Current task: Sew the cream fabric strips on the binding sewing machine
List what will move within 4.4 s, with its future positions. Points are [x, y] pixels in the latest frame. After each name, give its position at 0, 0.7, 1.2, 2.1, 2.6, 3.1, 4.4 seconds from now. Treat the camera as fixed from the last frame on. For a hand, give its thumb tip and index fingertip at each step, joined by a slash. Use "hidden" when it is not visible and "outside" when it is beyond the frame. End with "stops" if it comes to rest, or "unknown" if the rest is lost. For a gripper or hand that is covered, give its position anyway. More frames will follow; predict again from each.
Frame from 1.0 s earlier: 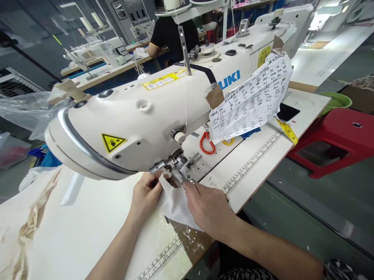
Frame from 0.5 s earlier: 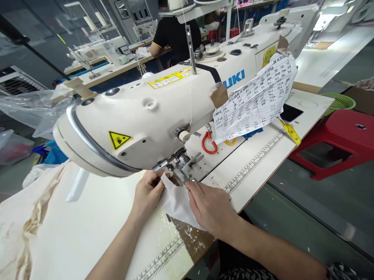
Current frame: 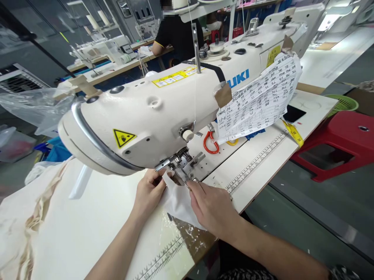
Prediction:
white fabric piece: [179, 203] [180, 203] [178, 204] [181, 208] [196, 230] [195, 224] [189, 208]
metal tweezers: hidden hidden hidden hidden [207, 225] hidden [187, 197]
left hand: [168, 174]/[170, 177] [170, 175]/[169, 176] [169, 177]/[170, 175] [166, 181]/[176, 178] [175, 195]/[181, 178] [175, 199]/[178, 178] [178, 201]/[180, 180]
right hand: [194, 192]/[187, 185] [192, 192]/[187, 184] [192, 192]/[186, 182] [196, 195]/[189, 185] [222, 232]/[206, 225] unknown

